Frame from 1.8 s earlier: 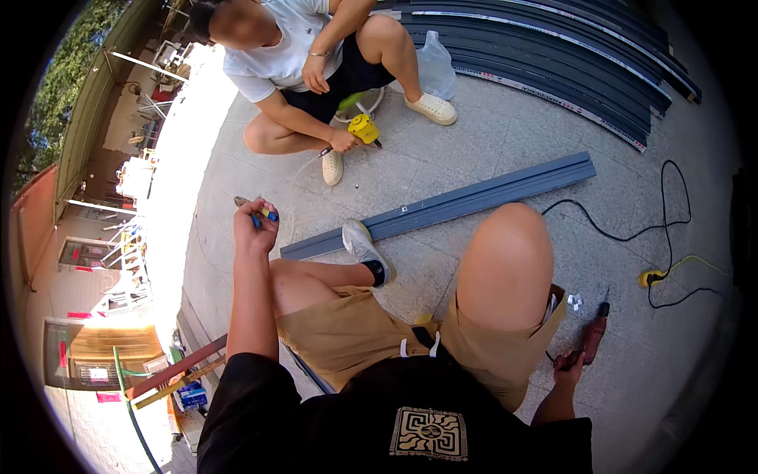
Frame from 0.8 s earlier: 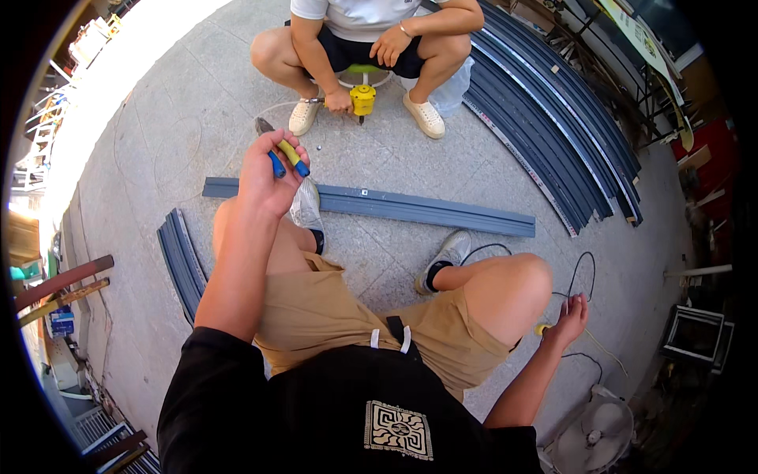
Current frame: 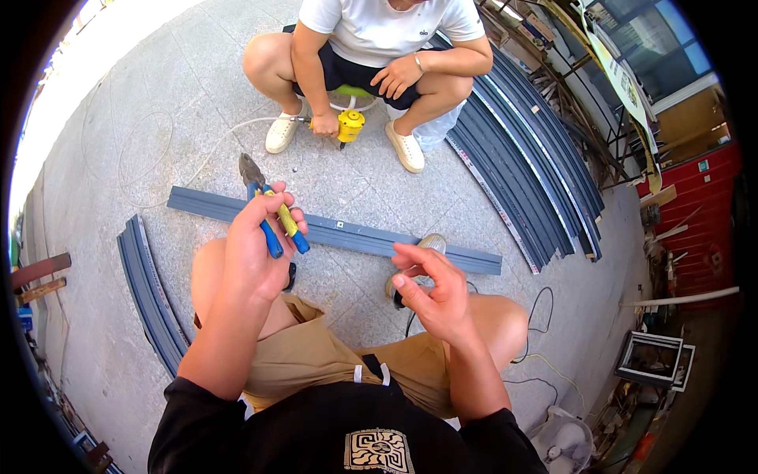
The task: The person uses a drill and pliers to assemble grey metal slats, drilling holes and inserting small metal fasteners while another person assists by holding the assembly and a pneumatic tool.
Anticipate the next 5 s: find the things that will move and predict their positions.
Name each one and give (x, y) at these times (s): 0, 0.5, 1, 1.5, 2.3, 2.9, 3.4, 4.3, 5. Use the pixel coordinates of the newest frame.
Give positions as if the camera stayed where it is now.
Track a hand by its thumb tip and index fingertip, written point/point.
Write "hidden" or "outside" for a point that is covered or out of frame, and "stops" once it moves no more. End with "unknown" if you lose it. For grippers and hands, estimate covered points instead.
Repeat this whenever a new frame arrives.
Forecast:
blue and yellow pliers: (268, 201) (328, 214) (351, 215) (380, 254) (359, 220) (351, 214) (354, 226) (340, 285) (340, 285)
long grey metal slat: (340, 233) (340, 233) (340, 233) (340, 233) (340, 233) (340, 233) (340, 233) (340, 233) (329, 248)
left hand: (278, 192)/(284, 182) (348, 227)/(348, 209) (376, 248)/(367, 218) (373, 294)/(362, 253) (350, 334)/(367, 299) (352, 329)/(366, 297) (349, 333)/(367, 302) (350, 326)/(364, 296) (348, 334)/(364, 296)
right hand: (398, 277)/(402, 244) (346, 293)/(365, 217) (346, 297)/(370, 223) (384, 283)/(375, 280) (361, 226)/(364, 219) (357, 226)/(357, 218) (358, 233)/(359, 222) (354, 278)/(359, 248) (371, 255)/(370, 232)

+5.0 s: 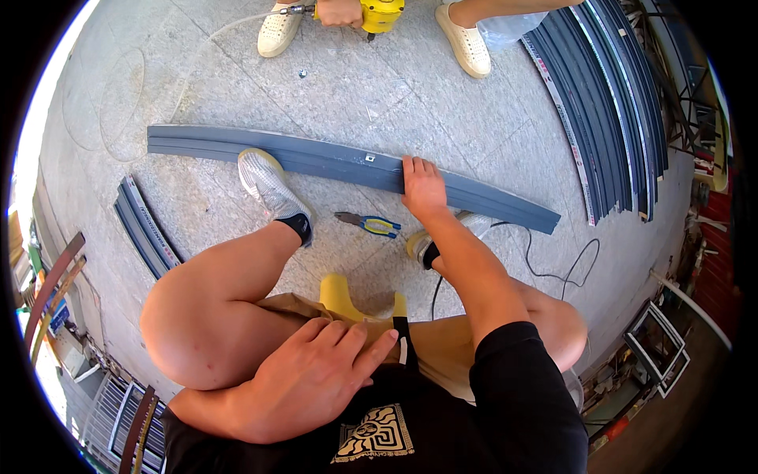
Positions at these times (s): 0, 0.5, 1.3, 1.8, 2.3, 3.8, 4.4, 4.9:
long grey metal slat: (355, 166) (355, 163) (361, 158) (369, 142) stops
left hand: (365, 384)/(390, 332) (365, 378)/(386, 331) (375, 375)/(394, 335) (383, 351)/(394, 320) (381, 346)/(395, 311) (374, 326)/(389, 294) stops
right hand: (409, 185)/(408, 155) (409, 181)/(408, 153) (404, 176)/(415, 143) outside/(141, 471) (443, 336)/(433, 297) (464, 314)/(459, 271) (467, 321)/(462, 276) (468, 321)/(466, 278)

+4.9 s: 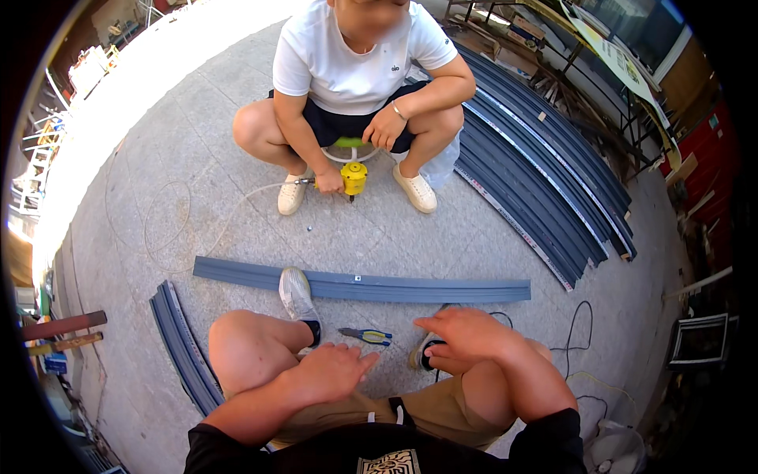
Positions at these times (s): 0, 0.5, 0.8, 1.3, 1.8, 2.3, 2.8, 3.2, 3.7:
small metal angle bracket: hidden hidden hidden hidden hidden hidden hidden (543, 291) (360, 325)
left hand: (362, 376)/(373, 354) (354, 378)/(369, 355) (355, 375)/(370, 353) (350, 373)/(365, 352) (292, 326)/(308, 307) (228, 274)/(232, 259) (251, 287)/(255, 274) (329, 298)/(345, 276) (355, 319)/(362, 299)
right hand: (432, 353)/(422, 323) (457, 325)/(452, 294) (458, 325)/(452, 294) (547, 270)/(549, 250) (440, 403)/(440, 408) (442, 398)/(446, 401) (449, 392)/(448, 395) (540, 293)/(540, 290) (366, 334)/(377, 332)

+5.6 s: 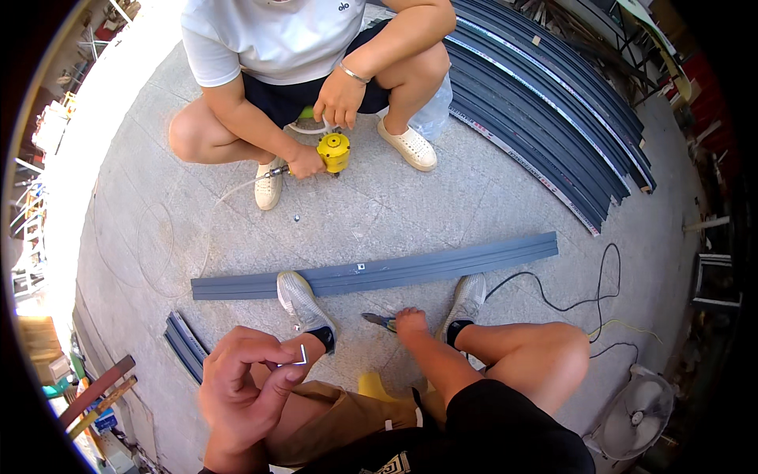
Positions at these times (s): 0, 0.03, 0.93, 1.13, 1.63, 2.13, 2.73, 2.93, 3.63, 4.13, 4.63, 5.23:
blue and yellow pliers: (386, 322) (386, 321) (384, 321) (380, 330) (364, 343) (409, 363) (383, 393) (379, 402) (375, 403) (380, 396) stops
small metal angle bracket: (298, 358) (300, 358) (314, 339) (317, 330) (292, 314) (294, 314) (316, 321) (318, 318) (343, 316) (348, 311) stops
left hand: (302, 364)/(283, 355) (302, 366)/(283, 357) (315, 344)/(297, 317) (316, 341)/(299, 306) (289, 327)/(288, 296) (280, 321)/(280, 284) (298, 318)/(302, 306) (301, 308)/(311, 301) (339, 323)/(340, 318) (344, 323)/(345, 317) stops
right hand: (401, 320)/(402, 315) (403, 319)/(404, 316) (395, 334)/(398, 333) (378, 332)/(385, 340) (378, 354)/(378, 353) (413, 372)/(401, 366) (402, 414)/(382, 399) (400, 420)/(374, 398) (400, 418)/(380, 409) (402, 412)/(395, 411) unknown

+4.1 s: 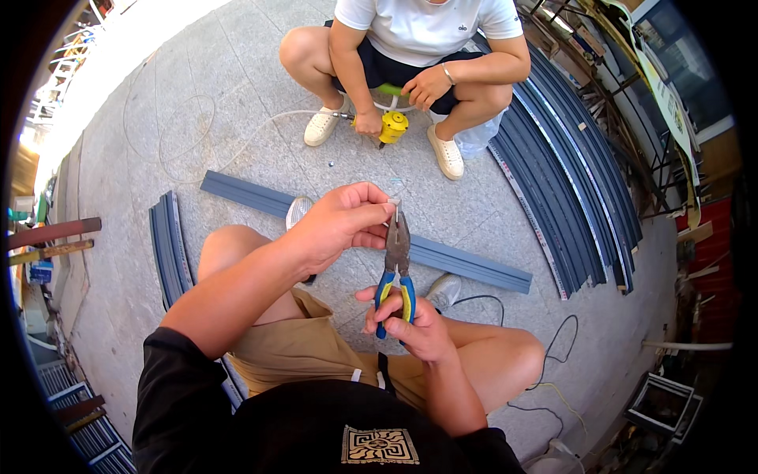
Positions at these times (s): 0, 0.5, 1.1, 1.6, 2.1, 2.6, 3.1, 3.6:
blue and yellow pliers: (396, 270) (396, 271) (395, 272) (408, 260) (406, 250) (369, 205) (333, 207) (360, 187)
small metal angle bracket: (394, 203) (394, 204) (395, 206) (414, 201) (421, 204) (396, 143) (371, 203) (406, 191)
left hand: (391, 205)/(389, 207) (390, 205)/(390, 208) (393, 207)/(392, 209) (399, 218)/(400, 224) (417, 288)/(414, 266) (382, 232)/(378, 214) (306, 219)/(314, 197) (321, 188)/(331, 174)

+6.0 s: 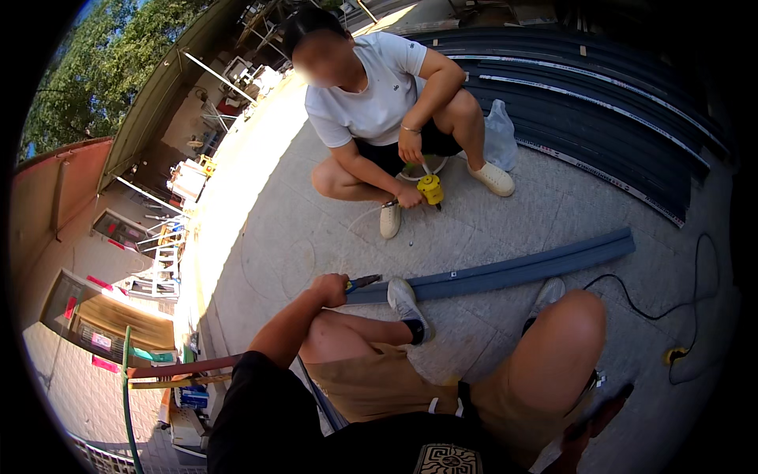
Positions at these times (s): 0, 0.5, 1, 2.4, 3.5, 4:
blue and yellow pliers: (359, 282) (365, 276) (377, 278) (385, 265) (435, 304) (428, 300)
red electric drill: (596, 422) (666, 353) (729, 168) (571, 163) (486, 245) (479, 279)
small metal angle bracket: (384, 277) (388, 267) (400, 269) (411, 260) (453, 296) (445, 290)
left hand: (341, 292)/(342, 285) (351, 286)/(352, 277) (359, 292)/(362, 280) (367, 274)/(369, 265) (419, 308)/(421, 301) (415, 310)/(416, 299)
right hand: (584, 420)/(592, 413) (646, 380)/(641, 371) (706, 272)/(678, 191) (613, 239)/(565, 208) (496, 262)/(503, 261) (489, 297)/(507, 305)

